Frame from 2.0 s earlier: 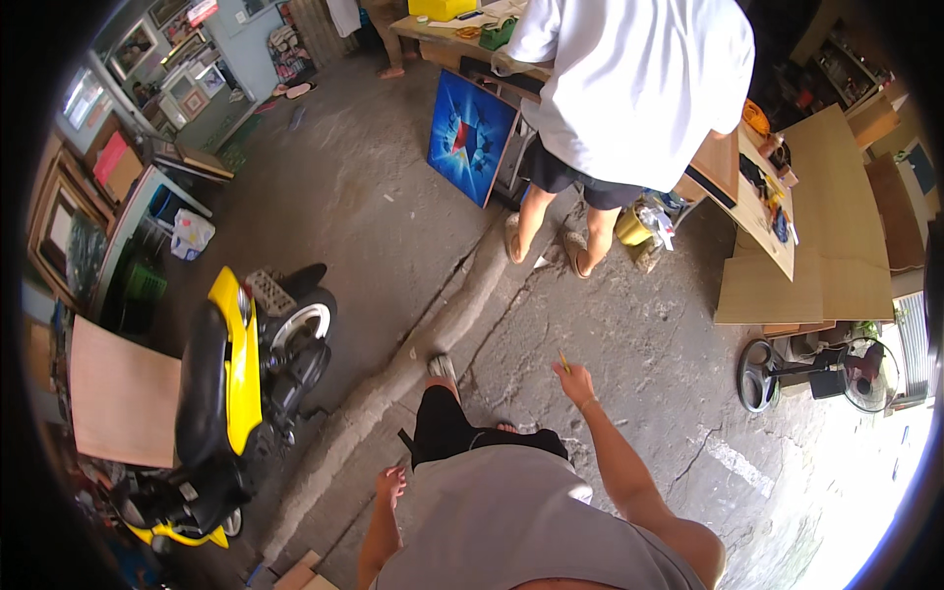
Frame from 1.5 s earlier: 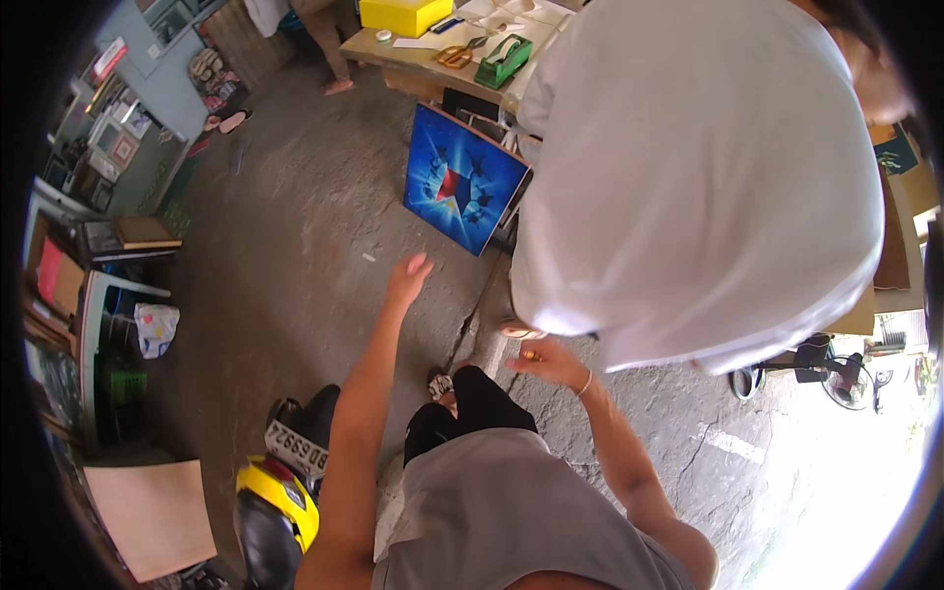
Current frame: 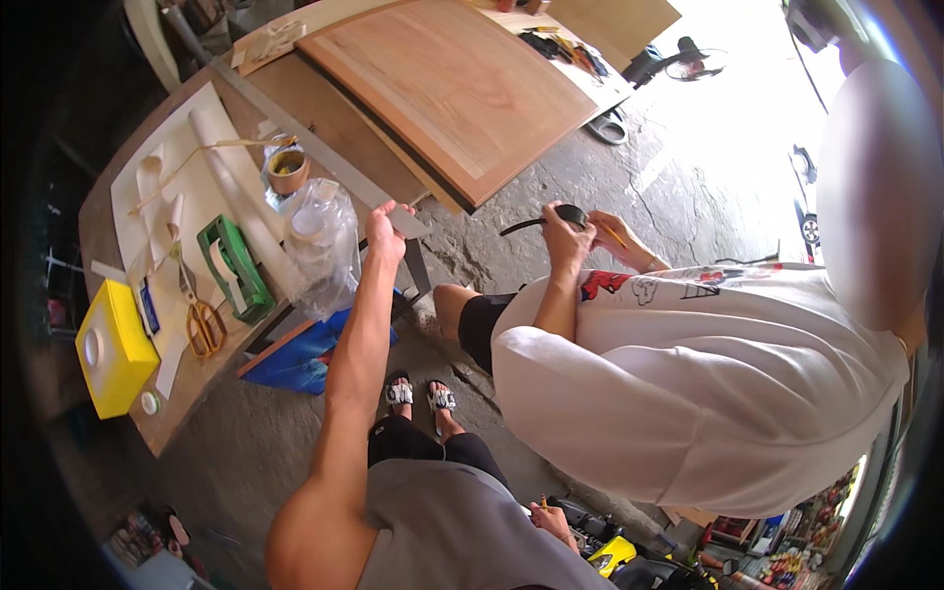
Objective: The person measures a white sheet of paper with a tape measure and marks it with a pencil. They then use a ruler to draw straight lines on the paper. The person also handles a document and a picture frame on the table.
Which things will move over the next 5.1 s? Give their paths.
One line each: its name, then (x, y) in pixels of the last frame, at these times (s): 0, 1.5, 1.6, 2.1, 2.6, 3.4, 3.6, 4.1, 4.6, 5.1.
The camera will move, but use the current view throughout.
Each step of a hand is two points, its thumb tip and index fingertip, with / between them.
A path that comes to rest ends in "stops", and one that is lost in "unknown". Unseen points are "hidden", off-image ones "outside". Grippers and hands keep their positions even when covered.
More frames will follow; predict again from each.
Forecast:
yellow pencil: (544, 504) hidden (745, 394) (779, 367) (772, 332) (774, 316) stops
long steel ruler: (313, 145) (745, 324) (766, 252) (810, 332) (788, 299) (776, 295) stops
left hand: (389, 200)/(391, 200) (658, 438)/(656, 434) (684, 396)/(684, 387) (751, 378)/(751, 361) (771, 307)/(769, 300) (778, 287)/(774, 278) (777, 287)/(774, 280) (778, 287)/(776, 280) (776, 294)/(777, 283) (780, 286)/(778, 274)
right hand: (531, 504)/(532, 516) (710, 407)/(706, 404) (748, 390)/(744, 387) (778, 362)/(779, 363) (770, 331)/(771, 334) (773, 313)/(776, 317) stops

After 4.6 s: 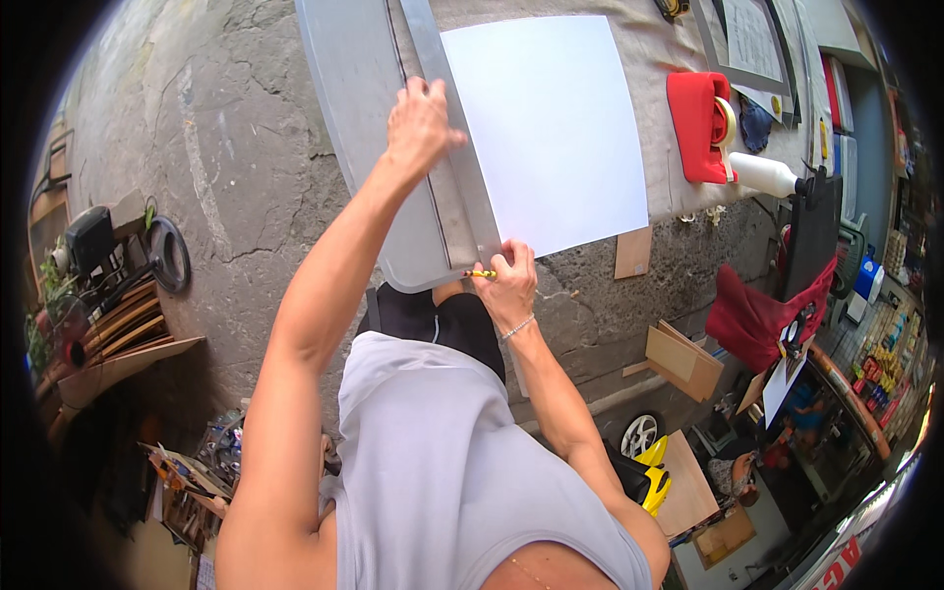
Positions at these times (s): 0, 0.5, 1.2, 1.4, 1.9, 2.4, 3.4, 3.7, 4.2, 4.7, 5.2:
yellow pencil: (481, 273) (475, 272) (481, 276) (480, 276) (522, 242) (483, 45) (519, 319) (656, 328) (712, 306) (626, 328) (490, 328)
long steel ruler: (463, 153) (458, 153) (461, 156) (461, 159) (466, 165) (464, 168) (464, 171) (584, 162) (677, 176) (530, 124) (435, 161)
white paper sheet: (544, 133) (544, 133) (544, 133) (544, 133) (544, 133) (544, 133) (544, 133) (544, 133) (545, 143) (527, 139) (539, 157)
left hand: (460, 136)/(433, 78) (454, 70)/(411, 42) (451, 60)/(419, 46) (453, 61)/(421, 50) (451, 146)/(431, 80) (448, 161)/(439, 92) (451, 179)/(430, 147) (524, 265)/(523, 267) (498, 214)/(493, 208) (384, 134)/(385, 106) (444, 85)/(388, 80)
right hand: (478, 266)/(497, 269) (479, 278)/(493, 272) (482, 273)/(496, 273) (482, 272)/(497, 273) (501, 224)/(512, 231) (461, 34)/(469, 42) (502, 313)/(519, 320) (623, 317)/(648, 329) (684, 294)/(708, 308) (598, 317)/(625, 329) (469, 315)/(486, 326)

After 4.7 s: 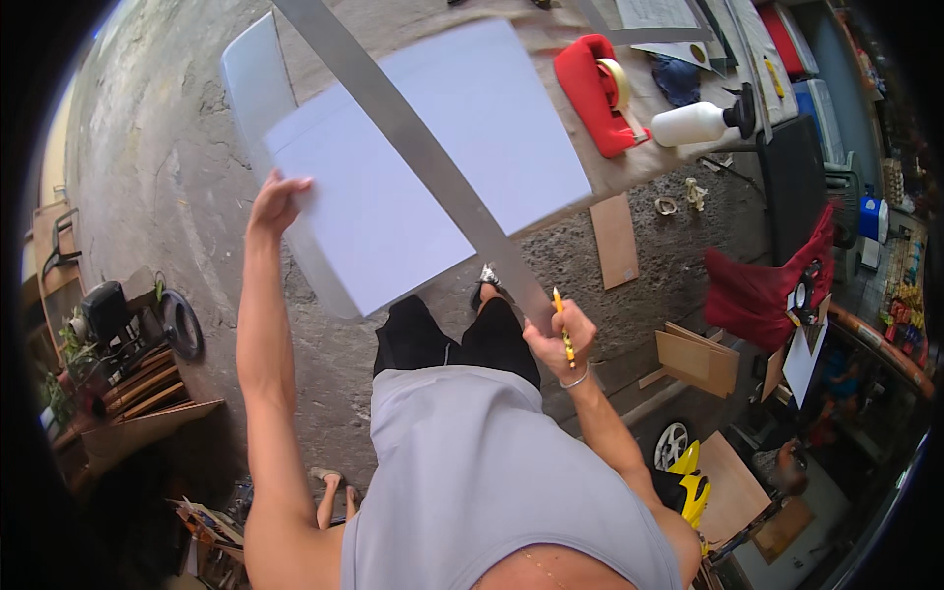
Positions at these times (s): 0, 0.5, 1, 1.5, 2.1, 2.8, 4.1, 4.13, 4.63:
yellow pencil: (563, 327) (439, 349) (393, 290) (398, 301) (401, 306) (376, 127) (592, 227) (592, 223) (537, 351)
long steel ruler: (420, 147) (360, 201) (370, 228) (373, 228) (369, 219) (375, 226) (547, 137) (545, 133) (478, 119)
white paper sheet: (428, 162) (449, 177) (449, 177) (449, 177) (449, 177) (449, 177) (440, 183) (436, 179) (384, 183)
left hand: (310, 185)/(314, 162) (356, 133)/(318, 139) (357, 135)/(333, 146) (361, 139)/(338, 146) (364, 148)/(343, 137) (368, 226)/(353, 166) (389, 239)/(369, 251) (386, 235)/(368, 248) (299, 131)/(306, 120)
right hand: (531, 321)/(560, 328) (420, 339)/(434, 347) (376, 280)/(389, 284) (384, 284)/(392, 297) (389, 289)/(397, 300) (363, 125)/(372, 132) (568, 217)/(586, 218) (570, 217)/(587, 218) (509, 336)/(530, 345)

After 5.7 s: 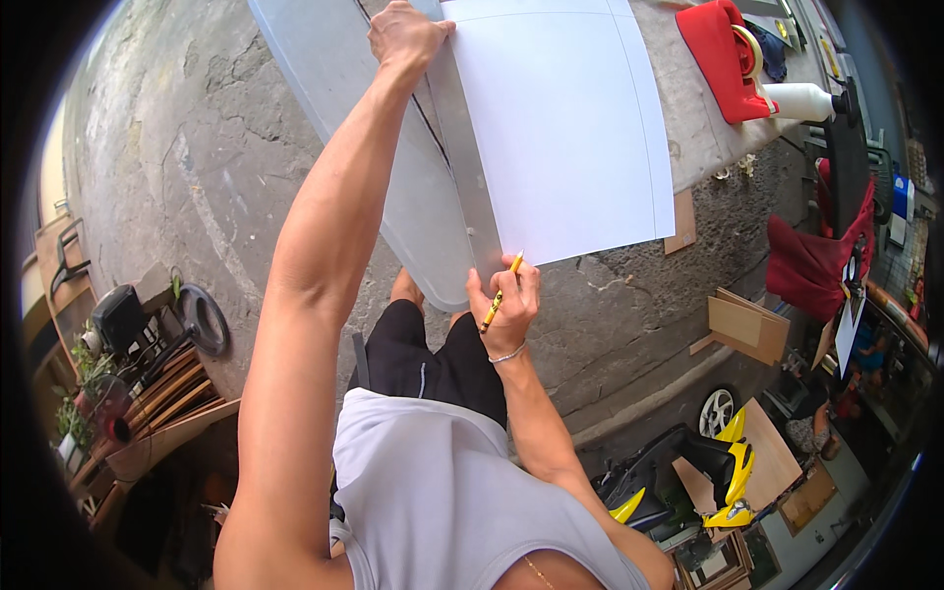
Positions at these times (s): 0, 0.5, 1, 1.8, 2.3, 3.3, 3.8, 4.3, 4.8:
yellow pencil: (500, 294) (532, 252) (475, 13) (633, 353) (760, 296) (534, 299) (533, 302) (530, 300) (492, 70)
long steel ruler: (463, 155) (461, 152) (477, 165) (528, 162) (618, 105) (496, 174) (492, 185) (484, 189) (494, 191)
white paper sheet: (558, 130) (558, 130) (558, 130) (558, 130) (547, 145) (584, 134) stops
left hand: (451, 25)/(416, 33) (464, 86)/(422, 39) (451, 157)/(442, 85) (498, 287)/(500, 290) (552, 247)/(522, 229) (477, 75)/(410, 52) (455, 82)/(418, 85) (441, 82)/(402, 75) (465, 147)/(422, 117)
right hand: (476, 274)/(495, 287) (505, 221)/(517, 235) (454, 6)/(465, 16) (607, 338)/(625, 345) (724, 283)/(748, 291) (510, 285)/(532, 292) (509, 281)/(527, 295) (509, 280)/(527, 292) (462, 59)/(476, 70)

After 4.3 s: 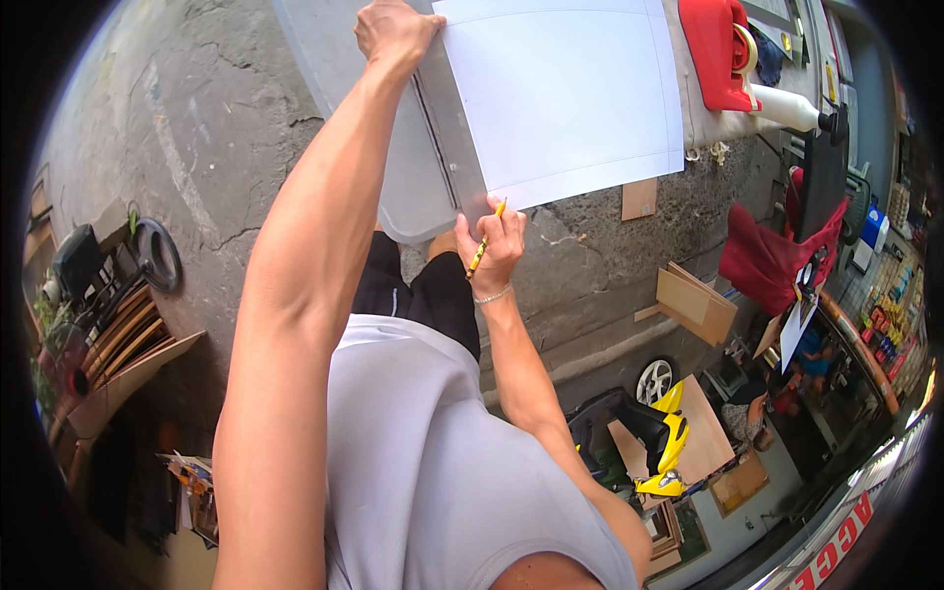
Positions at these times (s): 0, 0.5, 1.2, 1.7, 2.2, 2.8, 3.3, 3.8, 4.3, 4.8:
yellow pencil: (485, 239) (489, 18) (490, 292) (690, 342) (786, 269) (801, 247) (812, 228) stops
long steel ruler: (454, 130) (461, 128) (413, 57) (788, 96) (824, 205) (831, 196) (820, 216) stops
white paper sheet: (558, 91) (558, 91) (558, 91) (558, 91) (558, 91) (503, 78) (535, 91) (546, 77) (558, 83) (558, 83)
left hand: (433, 21)/(395, 9) (444, 85)/(407, 52) (426, 83)/(385, 59) (433, 60)/(396, 44) (585, 154)/(560, 125) (473, 197)/(432, 186) (429, 118)/(373, 127) (414, 111)/(367, 132) (719, 11)/outside (716, 6)/outside
right hand: (468, 218)/(484, 231) (459, 2)/(470, 14) (476, 271)/(496, 277) (692, 318)/(695, 334) (786, 255)/(787, 267) (811, 229)/(823, 217) (631, 107)/(650, 92) (645, 93)/(655, 85) (806, 56)/(803, 53) (761, 50)/(767, 63)

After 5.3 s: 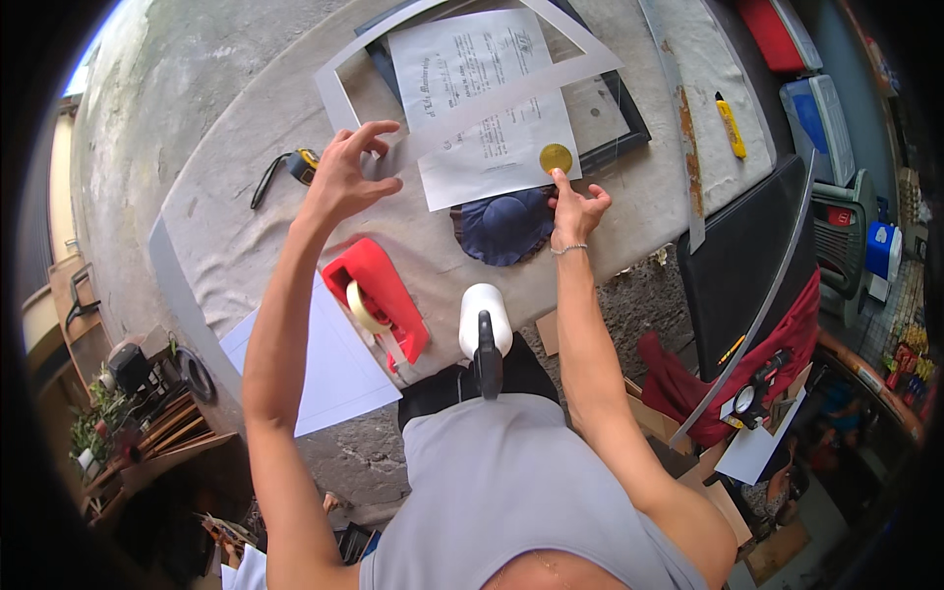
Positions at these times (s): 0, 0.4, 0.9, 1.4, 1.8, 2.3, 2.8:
certificate with gold seal: (482, 106) (487, 109) (536, 127) (771, 227) (174, 549) (221, 484) (314, 352)
left hand: (390, 185)/(396, 130) (397, 188)/(401, 135) (393, 175)/(397, 117) (463, 185)/(423, 99) (226, 272)/(232, 125) (204, 403)/(197, 342) (265, 385)/(265, 377)
right hand: (554, 170)/(584, 186) (554, 176)/(583, 185) (625, 180)/(630, 175) (870, 213)/(902, 139) unknown

